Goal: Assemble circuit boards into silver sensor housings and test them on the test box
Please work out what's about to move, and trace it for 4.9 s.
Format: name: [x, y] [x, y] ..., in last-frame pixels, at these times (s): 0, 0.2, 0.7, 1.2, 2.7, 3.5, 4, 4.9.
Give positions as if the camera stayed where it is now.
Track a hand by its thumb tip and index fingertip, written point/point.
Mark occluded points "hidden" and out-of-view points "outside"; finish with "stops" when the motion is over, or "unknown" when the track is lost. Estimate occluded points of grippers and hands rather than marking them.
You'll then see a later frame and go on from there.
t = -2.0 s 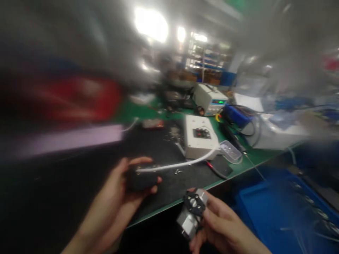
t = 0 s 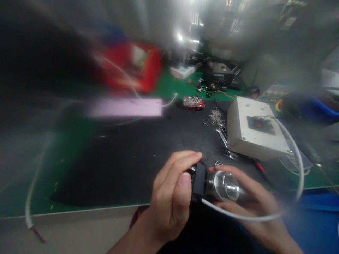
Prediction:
black actuator housing with white cable: [197, 181] [195, 178] [194, 172] [195, 166] [207, 166] [201, 167] [199, 167] [203, 166]
silver metal valve body: [223, 186] [220, 183] [218, 179] [215, 176] [219, 180] [217, 179] [217, 180] [221, 185]
left hand: [183, 174]/[200, 158] [183, 170]/[199, 158] [180, 160]/[197, 153] [188, 148]/[203, 151] [207, 161]/[213, 158] [197, 153]/[207, 158] [192, 149]/[206, 158] [196, 156]/[200, 142]
right hand: [213, 200]/[216, 171] [212, 197]/[214, 171] [211, 196]/[213, 168] [210, 191]/[212, 167] [214, 193]/[213, 171] [211, 192]/[210, 172] [209, 193]/[209, 174] [221, 200]/[219, 173]

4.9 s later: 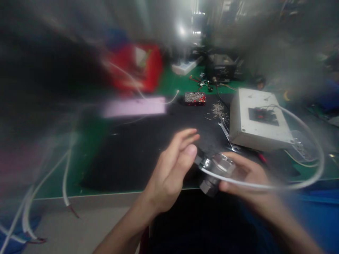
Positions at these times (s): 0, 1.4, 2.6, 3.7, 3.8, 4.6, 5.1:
black actuator housing with white cable: [199, 157] [198, 155] [198, 155] [193, 156] [192, 156] [194, 158] [195, 157]
silver metal valve body: [217, 173] [193, 134] [196, 135] [204, 139] [205, 140] [199, 138] [202, 141]
left hand: [192, 148]/[198, 135] [200, 147]/[202, 146] [197, 146]/[200, 147] [199, 148]/[200, 146] [200, 148]/[200, 146] [198, 150]/[198, 145] [203, 154]/[200, 148]
right hand: [217, 186]/[216, 163] [311, 147]/[306, 145] [248, 162]/[243, 162] [211, 161]/[204, 159] [211, 162]/[204, 159] [230, 163]/[226, 159] [228, 164]/[224, 162]

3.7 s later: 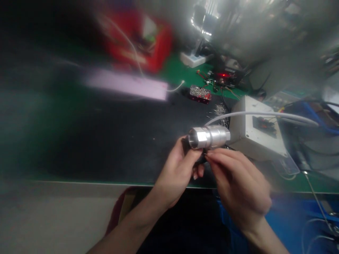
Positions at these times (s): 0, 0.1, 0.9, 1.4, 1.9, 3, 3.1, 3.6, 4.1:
black actuator housing with white cable: [194, 153] [192, 153] [196, 155] [196, 154] [190, 150] [190, 159] [191, 163] [200, 199] [203, 207]
silver metal valve body: [209, 137] [210, 138] [205, 134] [207, 139] [212, 142] [214, 165] [217, 176] [228, 230] [232, 244]
left hand: [203, 145]/[202, 143] [204, 146]/[202, 143] [202, 147]/[201, 142] [207, 152]/[202, 146] [209, 154]/[205, 145] [215, 182]/[205, 148] [216, 192]/[206, 152] outside/[212, 184] outside/[217, 193]
right hand: [214, 161]/[209, 157] [214, 162]/[208, 158] [229, 166]/[226, 162] [225, 167]/[220, 164] [217, 160]/[213, 160] [229, 168]/[225, 165] [229, 168]/[223, 165] [236, 198]/[236, 201] [229, 209]/[229, 212]

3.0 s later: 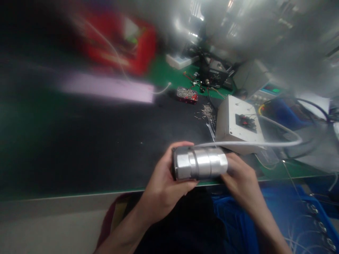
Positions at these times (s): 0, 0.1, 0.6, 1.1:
black actuator housing with white cable: [178, 159] [179, 164] [190, 197] [193, 205]
silver metal valve body: [201, 163] [204, 173] [215, 223] [220, 235]
left hand: [202, 180]/[192, 148] [204, 189]/[193, 152] [210, 247]/[201, 181] outside/[206, 190]
right hand: [217, 164]/[213, 162] [217, 165]/[211, 162] [222, 192]/[222, 195] [216, 203]/[216, 205]

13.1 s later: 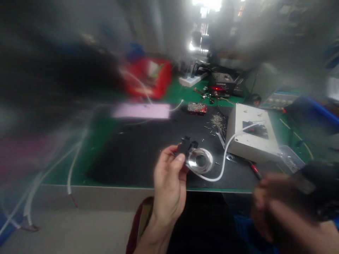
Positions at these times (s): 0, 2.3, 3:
black actuator housing with white cable: [185, 148] [158, 163] [154, 157]
silver metal valve body: [200, 161] [162, 175] [158, 167]
black electric screwdriver with long bit: hidden [286, 137] [261, 134]
left hand: [183, 152]/[178, 147] [164, 169]/[160, 153] [161, 165]/[158, 149]

